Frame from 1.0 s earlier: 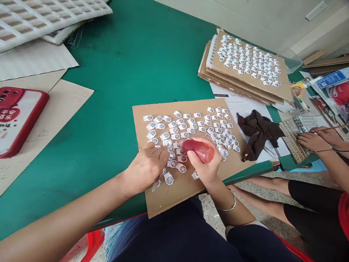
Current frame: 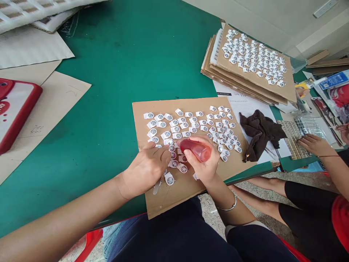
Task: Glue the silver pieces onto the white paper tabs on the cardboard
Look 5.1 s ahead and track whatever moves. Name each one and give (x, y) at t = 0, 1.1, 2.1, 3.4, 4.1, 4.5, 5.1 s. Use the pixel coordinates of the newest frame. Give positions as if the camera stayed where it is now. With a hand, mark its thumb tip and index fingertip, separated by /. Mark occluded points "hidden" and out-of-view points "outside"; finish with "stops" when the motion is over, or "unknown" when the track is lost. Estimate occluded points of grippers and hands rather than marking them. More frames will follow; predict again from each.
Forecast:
metal tweezers: (160, 182) (154, 168) (153, 164) (149, 151) (148, 147) stops
left hand: (168, 158)/(166, 163) (166, 155)/(170, 156) (166, 155)/(169, 155) (162, 148)/(164, 149) stops

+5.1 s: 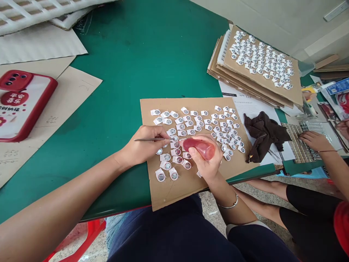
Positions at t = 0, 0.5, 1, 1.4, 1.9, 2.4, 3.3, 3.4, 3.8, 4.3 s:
red squeeze glue bottle: (198, 148) (203, 147) (227, 117) (212, 123) (188, 132) (176, 141) (173, 140) stops
metal tweezers: (154, 140) (154, 140) (123, 135) (131, 183) (136, 188) (142, 206) (145, 208) stops
left hand: (167, 141)/(169, 142) (168, 142)/(169, 142) (156, 134)/(150, 131) (150, 166)/(152, 165) (152, 167)/(155, 165) (154, 172)/(157, 171) stops
right hand: (190, 148)/(195, 139) (196, 147)/(199, 138) (234, 110)/(221, 109) (208, 118)/(203, 114) (179, 131)/(181, 127) (165, 143)/(171, 137) (159, 143)/(166, 138) (159, 143)/(166, 137) (159, 142)/(167, 138) (160, 140)/(168, 135)

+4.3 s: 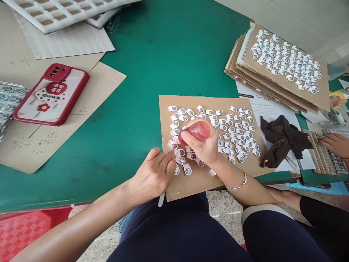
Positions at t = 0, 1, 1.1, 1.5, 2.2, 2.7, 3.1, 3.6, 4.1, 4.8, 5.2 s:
red squeeze glue bottle: (194, 132) (198, 132) (197, 133) (213, 135) (205, 156) (204, 156) (203, 157) (203, 157) (211, 155) (202, 153) (201, 154)
metal tweezers: (163, 194) (162, 193) (162, 193) (159, 176) (154, 150) (154, 150) (153, 149) (153, 147) stops
left hand: (171, 165)/(175, 163) (170, 163)/(174, 161) (171, 162)/(176, 160) (169, 154)/(172, 158) (168, 150)/(170, 152) (169, 149)/(170, 152) (169, 148)/(170, 151) stops
right hand: (181, 133)/(188, 129) (184, 133)/(192, 131) (183, 134)/(191, 131) (196, 139)/(204, 130) (196, 155)/(202, 147) (194, 154)/(201, 146) (194, 156)/(200, 148) (193, 156)/(199, 148) (205, 154)/(207, 146) (195, 153)/(198, 145) (193, 154)/(197, 145)

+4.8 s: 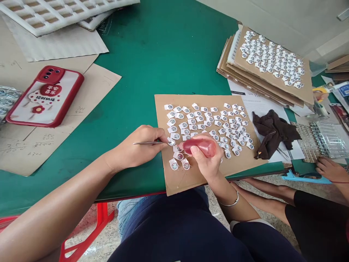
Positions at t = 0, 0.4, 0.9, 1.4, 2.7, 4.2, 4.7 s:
red squeeze glue bottle: (198, 147) (197, 148) (195, 148) (235, 130) (216, 127) (199, 135) (199, 134)
metal tweezers: (152, 143) (151, 142) (151, 142) (138, 141) (169, 178) (184, 200) (183, 200)
left hand: (165, 144)/(166, 147) (165, 143)/(166, 147) (165, 143)/(166, 146) (166, 141)/(167, 140) (178, 163)/(182, 159) (182, 167)/(182, 167) (182, 167)/(182, 169)
right hand: (191, 147)/(194, 139) (190, 148)/(193, 139) (188, 148)/(192, 139) (239, 127)/(228, 120) (212, 124)/(209, 118) (186, 137)/(192, 132) (187, 136)/(192, 130)

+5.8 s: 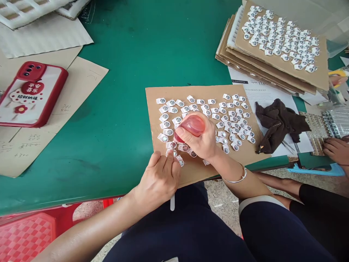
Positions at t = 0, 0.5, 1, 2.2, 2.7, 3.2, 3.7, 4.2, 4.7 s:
red squeeze glue bottle: (190, 128) (192, 127) (213, 135) (201, 152) (200, 152) (201, 154) stops
metal tweezers: (173, 199) (171, 198) (156, 164) hidden (149, 148) (150, 146) stops
left hand: (172, 165)/(175, 165) (175, 163)/(175, 167) (169, 153)/(171, 158) unknown
right hand: (176, 130)/(184, 123) (177, 130)/(187, 125) (195, 140)/(207, 121) (188, 152)/(197, 142) (187, 152)/(196, 142) (188, 153)/(196, 144) stops

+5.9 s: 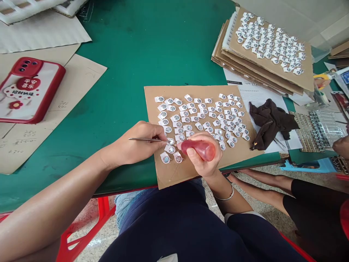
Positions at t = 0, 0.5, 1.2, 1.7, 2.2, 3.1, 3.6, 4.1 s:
red squeeze glue bottle: (198, 149) (197, 149) (196, 149) (195, 150) (194, 150) (249, 130) (282, 104) (262, 83)
metal tweezers: (148, 140) (148, 138) (149, 138) (149, 138) (148, 136) (124, 118) (119, 108) (109, 80)
left hand: (164, 142)/(165, 145) (164, 141)/(165, 143) (164, 141)/(164, 144) (164, 141)/(164, 143) (165, 141)/(164, 143) (158, 121)/(153, 120) (151, 106)/(145, 105) (142, 93)/(143, 94)
right hand: (187, 149)/(192, 141) (186, 149)/(192, 140) (186, 149)/(190, 140) (184, 151)/(190, 141) (182, 152)/(188, 141) (263, 131)/(249, 120) (304, 100)/(281, 98) (278, 75)/(249, 82)

